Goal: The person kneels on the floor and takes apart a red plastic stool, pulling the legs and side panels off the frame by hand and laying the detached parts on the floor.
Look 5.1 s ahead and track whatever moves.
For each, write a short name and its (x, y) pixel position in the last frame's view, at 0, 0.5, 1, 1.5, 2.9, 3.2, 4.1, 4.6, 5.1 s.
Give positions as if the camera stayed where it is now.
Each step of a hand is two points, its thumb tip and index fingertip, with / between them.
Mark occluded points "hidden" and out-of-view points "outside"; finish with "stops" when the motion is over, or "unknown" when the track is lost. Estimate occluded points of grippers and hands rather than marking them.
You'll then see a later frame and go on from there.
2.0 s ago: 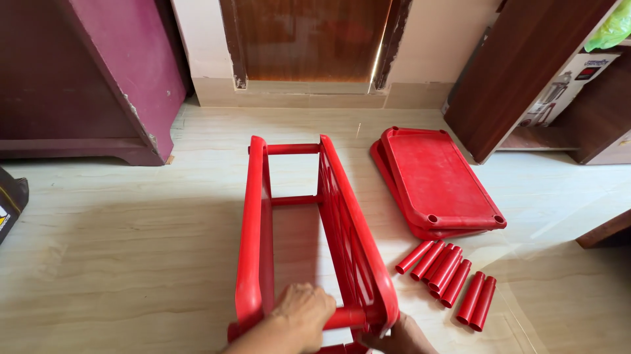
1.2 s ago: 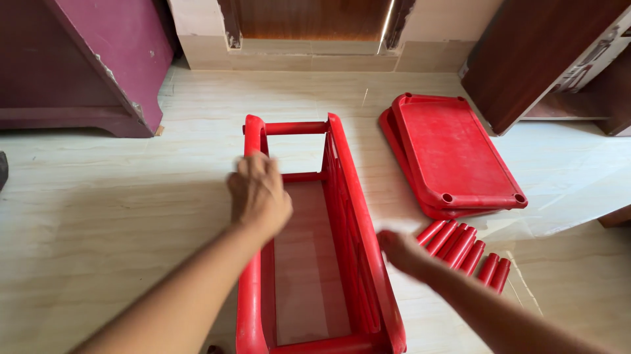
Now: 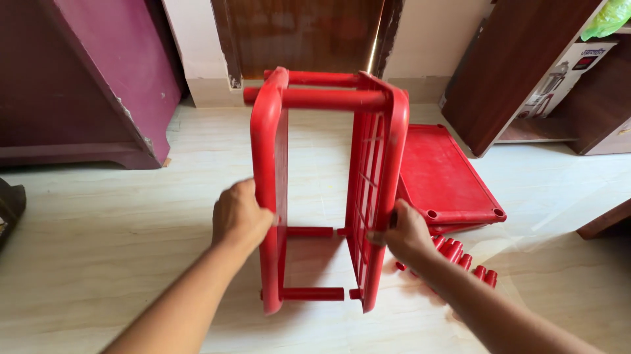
red plastic shelf with four legs: (273, 192) (268, 193) (257, 190) (249, 179) (198, 199) (185, 203) (161, 174) (169, 164) (186, 177)
red plastic shelf tray: (378, 192) (375, 189) (369, 197) (368, 192) (376, 187) (370, 156) (316, 167) (323, 173) (317, 175)
left hand: (270, 216)/(264, 200) (305, 183)/(283, 134) (378, 196)/(363, 177) (384, 197)/(364, 176) (294, 193)/(289, 174) (257, 180)/(256, 171) (224, 171)/(207, 166) (227, 169)/(212, 161) (221, 166)/(219, 162)
right hand: (369, 235)/(382, 220) (364, 254)/(371, 226) (372, 214)/(378, 207) (380, 202)/(372, 203) (407, 127)/(401, 144) (393, 133)/(388, 136) (339, 214)/(336, 199) (345, 231)/(343, 217) (351, 220)/(356, 206)

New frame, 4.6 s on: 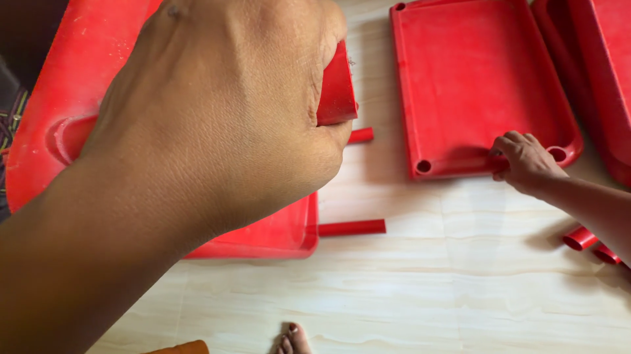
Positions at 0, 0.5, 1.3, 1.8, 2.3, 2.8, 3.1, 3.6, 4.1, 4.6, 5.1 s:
red plastic shelf with four legs: (168, 138) (219, 163) (143, 217) (93, 279) (161, 260) (208, 276) (186, 274) (100, 247) outside outside outside
red plastic shelf tray: (478, 84) (624, 33) stops
red plastic shelf tray: (609, 69) (609, 69) (597, 39) (403, 63) (220, 141) (108, 218) (69, 214) hidden hidden hidden hidden
left hand: (310, 122)/(270, 110) (296, 117)/(290, 107) (182, 188)/(141, 156) (178, 218)/(112, 189) (320, 324)/(312, 312) (328, 322)/(316, 307) (328, 323)/(316, 306) (247, 218)/(243, 198) (185, 125)/(192, 61) outside unknown
right hand: (496, 177)/(494, 153) (514, 160)/(525, 136) (550, 142)/(562, 125) (430, 107)/(437, 89) (289, 137)/(296, 141) (281, 165)/(292, 159) (322, 169)/(328, 149) (382, 219)/(382, 193) outside/(200, 45) (39, 220)/(140, 136) unknown

